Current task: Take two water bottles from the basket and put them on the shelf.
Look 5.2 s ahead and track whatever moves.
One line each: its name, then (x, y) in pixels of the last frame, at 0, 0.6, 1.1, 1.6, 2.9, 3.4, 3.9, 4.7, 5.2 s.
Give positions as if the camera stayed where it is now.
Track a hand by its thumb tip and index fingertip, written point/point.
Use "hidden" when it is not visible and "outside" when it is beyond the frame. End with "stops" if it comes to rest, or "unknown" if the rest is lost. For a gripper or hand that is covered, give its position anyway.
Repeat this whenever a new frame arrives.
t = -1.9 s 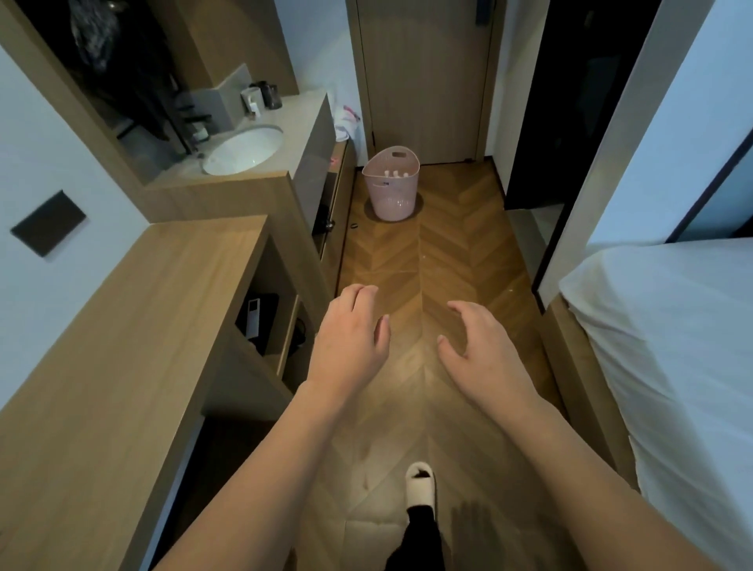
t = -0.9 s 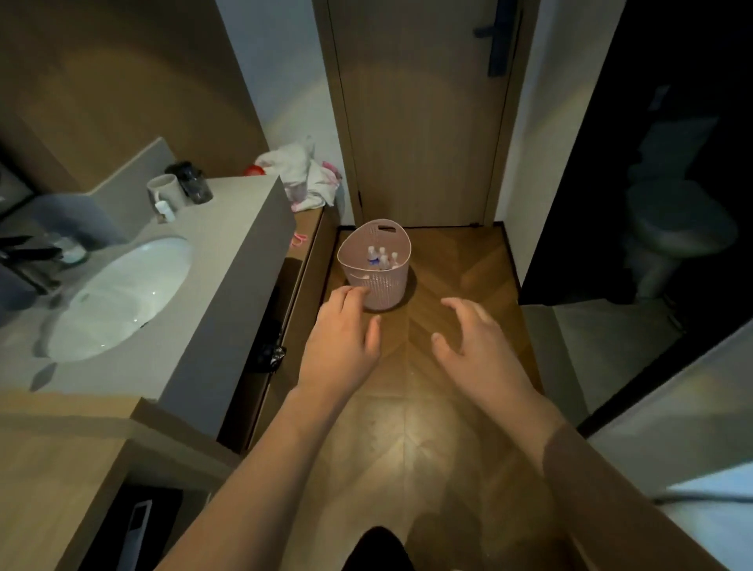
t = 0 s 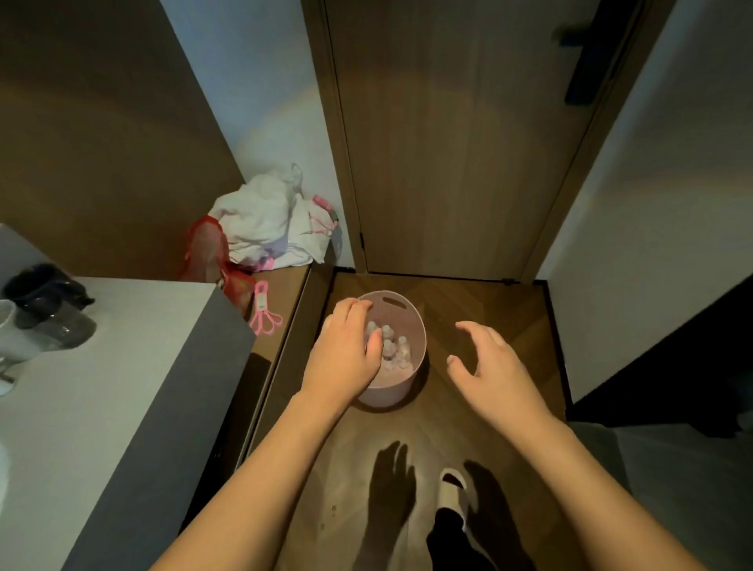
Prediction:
blue-label water bottle: hidden (385, 343) (385, 343) (385, 342) (348, 294) (322, 248) (310, 256) outside hidden
clear unlabeled water bottle: hidden (400, 341) (400, 341) (394, 340) (382, 266) (347, 217) (339, 228) outside hidden
left hand: (377, 329)/(371, 303) (347, 243)/(342, 233) (347, 252)/(340, 248) (389, 339)/(382, 331) (349, 287)/(340, 288) (320, 229)/(311, 235) (304, 240)/(296, 247) outside unknown
right hand: (448, 353)/(455, 317) (409, 234)/(414, 224) (396, 256)/(393, 253) (395, 342)/(393, 336) (376, 265)/(374, 254) (336, 212)/(346, 202) (325, 229)/(327, 219) outside unknown

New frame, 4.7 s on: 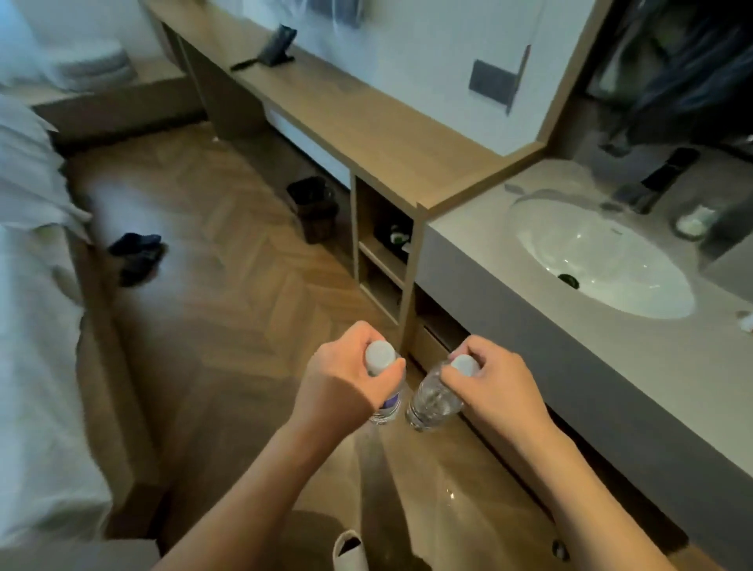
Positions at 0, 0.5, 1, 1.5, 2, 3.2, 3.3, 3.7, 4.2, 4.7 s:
blue-label water bottle: (384, 384) (223, 247) (151, 157) (85, 98) (75, 59) (15, 25) (17, 22) (14, 3) outside outside
clear unlabeled water bottle: (439, 394) (286, 257) (206, 162) (138, 109) (125, 68) (65, 35) (64, 31) (55, 14) (39, 5) (39, 7)
left hand: (400, 362)/(377, 358) (228, 226)/(211, 226) (152, 137)/(138, 138) (88, 84)/(74, 82) (74, 47)/(61, 44) (15, 13)/(5, 13) (17, 11)/(6, 9) outside outside outside
right hand: (440, 369)/(454, 371) (278, 230)/(288, 231) (191, 136)/(202, 138) (128, 85)/(138, 88) (114, 48)/(125, 50) (54, 17)/(62, 18) (54, 13)/(61, 15) outside outside outside

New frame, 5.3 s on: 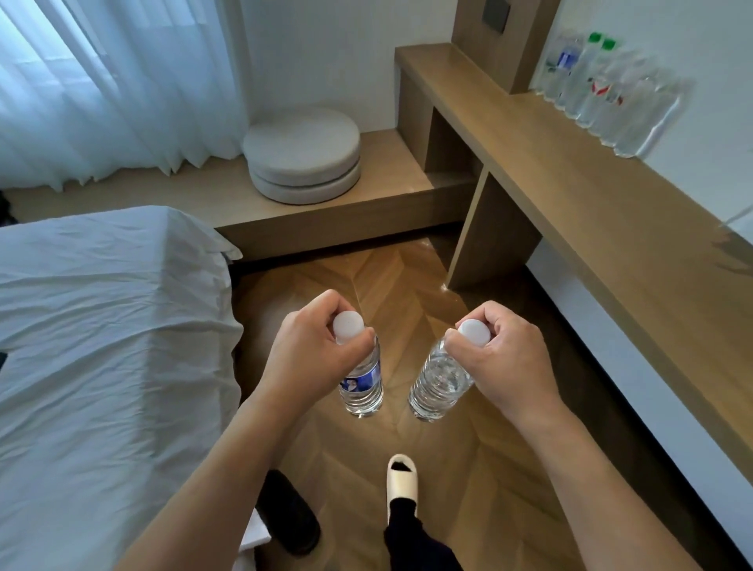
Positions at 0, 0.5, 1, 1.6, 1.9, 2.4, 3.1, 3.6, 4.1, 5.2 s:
blue-label water bottle: (358, 367) (358, 216) (346, 119) (393, 63) (425, 45) (494, 44) (542, 66) (544, 70) (543, 71) (546, 60)
clear unlabeled water bottle: (445, 374) (418, 211) (385, 119) (426, 67) (451, 52) (518, 52) (556, 60) (557, 61) (555, 62) (552, 65)
left hand: (376, 330)/(357, 322) (368, 162)/(356, 156) (350, 67)/(342, 59) (401, 18)/(395, 13) (435, 3)/outside (509, 1)/outside (558, 26)/(564, 25) (554, 27)/(563, 27) (549, 31)/(567, 20) (553, 25)/(566, 10)
right hand: (444, 331)/(459, 334) (415, 169)/(426, 172) (383, 82)/(391, 84) (427, 38)/(433, 39) (456, 22)/(464, 23) (528, 24)/(535, 26) (565, 36)/(573, 38) (568, 34)/(575, 36) (563, 37)/(571, 37) (566, 31)/(585, 29)

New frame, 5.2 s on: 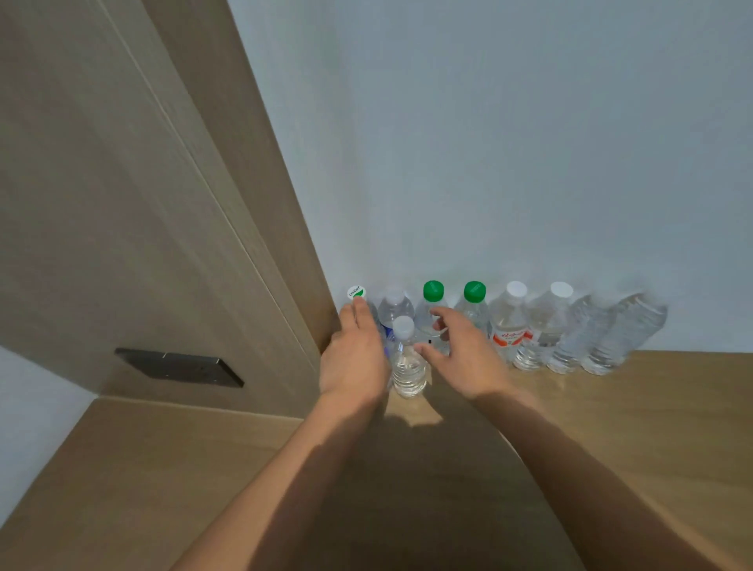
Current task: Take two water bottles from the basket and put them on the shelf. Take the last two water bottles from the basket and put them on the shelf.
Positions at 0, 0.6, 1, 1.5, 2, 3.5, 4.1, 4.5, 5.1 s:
left hand: (367, 342)/(354, 298) (486, 394)/(481, 350) outside unknown
right hand: (416, 343)/(429, 307) (582, 473)/(614, 418) outside unknown

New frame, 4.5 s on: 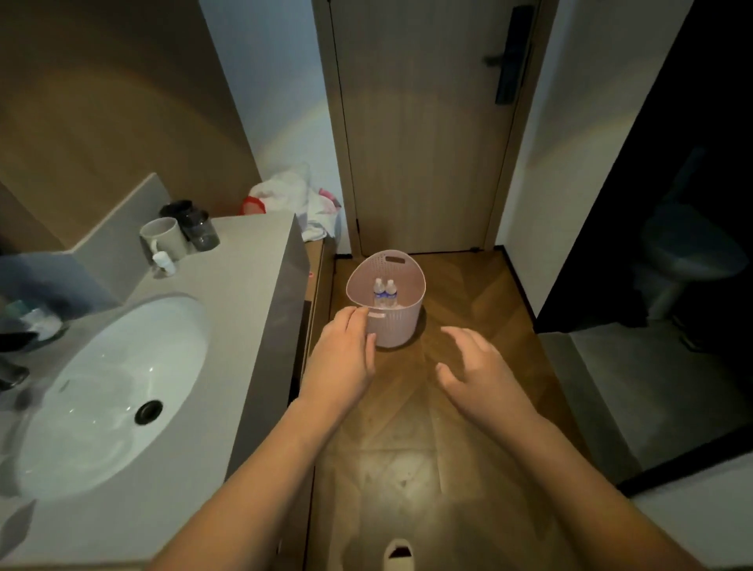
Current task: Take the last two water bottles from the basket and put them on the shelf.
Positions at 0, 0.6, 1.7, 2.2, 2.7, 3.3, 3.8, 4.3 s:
blue-label water bottle: (379, 293) (379, 293) (381, 278) (377, 288) (373, 233) (364, 185) (343, 197) (408, 368)
blue-label water bottle: (391, 293) (391, 293) (387, 278) (392, 289) (389, 227) (386, 166) (347, 166) (368, 308)
left hand: (372, 331)/(368, 303) (378, 189)/(374, 178) (381, 274)/(377, 265) (380, 282)/(376, 279) (373, 220)/(368, 219) (367, 171)/(360, 169) (343, 177)/(337, 178) (412, 304)/(411, 320)
right hand: (437, 362)/(440, 325) (413, 205)/(413, 190) (386, 276)/(387, 272) (392, 288)/(391, 283) (385, 219)/(387, 217) (379, 161)/(384, 158) (343, 165)/(343, 156) (360, 285)/(350, 280)

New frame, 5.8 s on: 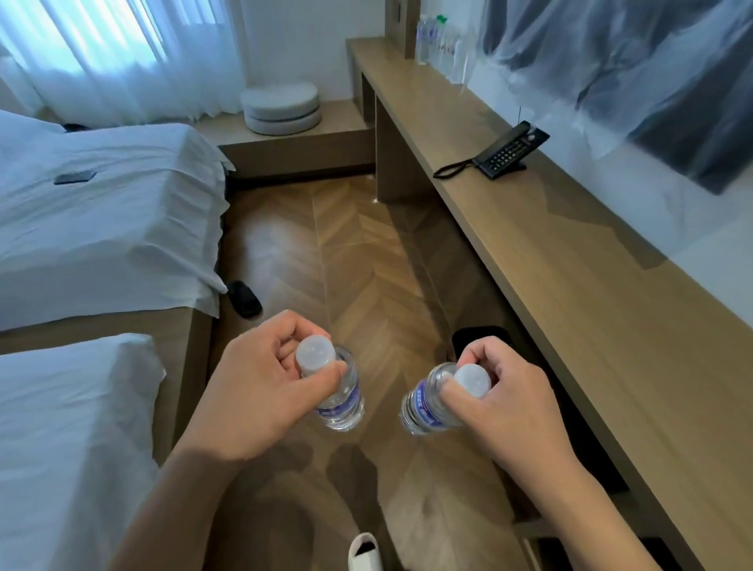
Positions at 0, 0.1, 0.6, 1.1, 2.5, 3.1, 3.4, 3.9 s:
blue-label water bottle: (332, 385) (326, 327) (334, 182) (291, 132) (241, 41) (249, 19) (275, 0) outside
blue-label water bottle: (439, 400) (425, 345) (399, 193) (346, 147) (268, 54) (272, 33) (295, 16) (338, 5)
left hand: (348, 369)/(332, 349) (336, 315)/(322, 297) (338, 164)/(325, 156) (295, 121)/(286, 109) (248, 33)/(242, 31) (254, 12)/(252, 11) outside outside
right hand: (438, 385)/(460, 382) (426, 336)/(446, 332) (396, 174)/(405, 180) (340, 132)/(350, 130) (263, 43)/(270, 44) (270, 24)/(277, 25) (295, 10)/(301, 11) outside

